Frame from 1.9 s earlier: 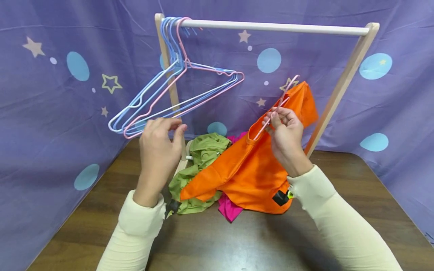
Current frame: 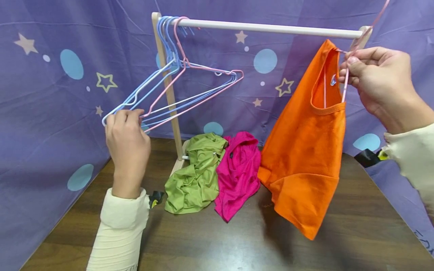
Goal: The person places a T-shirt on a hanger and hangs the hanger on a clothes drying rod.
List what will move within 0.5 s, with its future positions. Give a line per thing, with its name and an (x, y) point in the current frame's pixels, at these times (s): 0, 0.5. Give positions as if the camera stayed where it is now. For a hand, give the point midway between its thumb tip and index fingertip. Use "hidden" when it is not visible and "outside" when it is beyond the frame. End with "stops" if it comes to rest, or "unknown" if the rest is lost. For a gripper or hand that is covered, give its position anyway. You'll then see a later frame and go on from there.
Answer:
orange T-shirt: (304, 147) (327, 155)
pink wire hanger: (349, 59) (359, 56)
right hand: (340, 57) (351, 56)

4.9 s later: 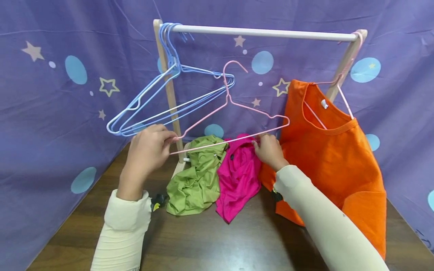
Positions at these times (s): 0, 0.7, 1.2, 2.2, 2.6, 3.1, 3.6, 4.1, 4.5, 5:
pink wire hanger: (229, 100) (221, 105) (218, 104) (208, 107) (205, 109) (205, 108) (200, 105) (200, 106) (205, 115) (208, 114)
left hand: (171, 138) (165, 141) (162, 141) (149, 142) (147, 144) (151, 144) (151, 145) (147, 146) (149, 149) (157, 150)
right hand: (249, 141) (248, 143) (252, 140) (258, 137) (259, 132) (257, 129) (256, 130) (259, 130) (260, 131) (252, 132)

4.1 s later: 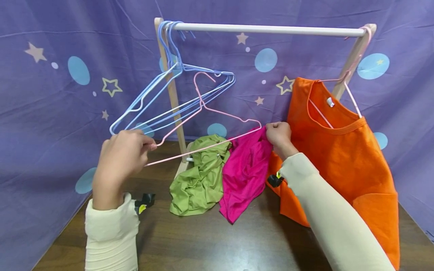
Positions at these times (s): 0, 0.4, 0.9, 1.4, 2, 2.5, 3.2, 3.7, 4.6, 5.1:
pink wire hanger: (202, 105) (207, 114) (211, 114) (211, 113) (213, 111) (213, 112) (214, 113) (220, 113) (222, 118) (224, 120)
left hand: (149, 146) (151, 150) (159, 151) (158, 151) (160, 149) (159, 149) (156, 147) (161, 146) (160, 150) (162, 150)
right hand: (262, 129) (264, 131) (256, 131) (250, 132) (255, 132) (252, 131) (246, 134) stops

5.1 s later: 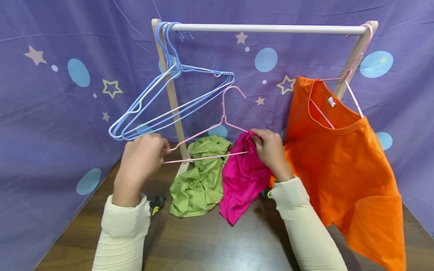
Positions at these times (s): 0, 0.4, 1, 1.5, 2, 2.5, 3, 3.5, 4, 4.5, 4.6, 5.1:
pink wire hanger: (224, 120) (225, 120) (224, 124) (224, 124) (231, 126) (235, 127) (240, 124) (241, 124) (241, 123) (245, 121) (247, 120) (256, 117)
magenta T-shirt: (243, 176) (243, 176) (242, 177) (242, 177) (241, 177) (241, 178) (242, 178) (245, 182) (251, 184) (250, 182) (250, 179) (245, 175)
left hand: (162, 152) (163, 154) (178, 151) (185, 147) (190, 148) (193, 148) (205, 143) (237, 166) (245, 182) (238, 168) (234, 169) (223, 176)
right hand: (245, 134) (244, 132) (238, 133) (239, 130) (237, 129) (234, 131) (238, 130) (240, 129) (240, 129) (244, 127) (246, 126) (254, 124)

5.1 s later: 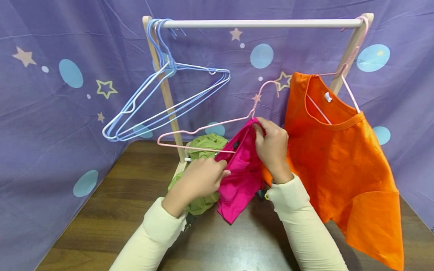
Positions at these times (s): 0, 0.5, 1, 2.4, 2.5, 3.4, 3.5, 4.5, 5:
pink wire hanger: (252, 114) (261, 113) (264, 112) (261, 119) (260, 119) (264, 115) (266, 113) (266, 112) (259, 114)
magenta T-shirt: (242, 173) (233, 169) (223, 167) (218, 173) (218, 173) (216, 169) (215, 167) (214, 163) (218, 159)
left hand: (220, 175) (205, 163) (192, 152) (186, 154) (187, 154) (175, 147) (172, 142) (177, 134) (168, 125)
right hand: (250, 121) (258, 120) (260, 120) (261, 126) (260, 126) (260, 121) (262, 120) (262, 119) (255, 121)

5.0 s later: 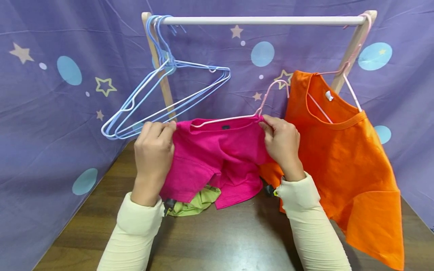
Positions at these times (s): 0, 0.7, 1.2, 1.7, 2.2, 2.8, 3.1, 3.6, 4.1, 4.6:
pink wire hanger: (259, 112) (263, 111) (265, 110) (267, 110) (264, 110) (245, 116) (240, 118) (231, 122) (221, 113) (212, 109)
left hand: (167, 123) (170, 119) (171, 131) (165, 123) (170, 128) (181, 133) (178, 133) (179, 133) (169, 127) (162, 126)
right hand: (255, 120) (258, 118) (261, 118) (263, 117) (260, 117) (245, 123) (240, 125) (232, 129) (237, 128) (251, 130)

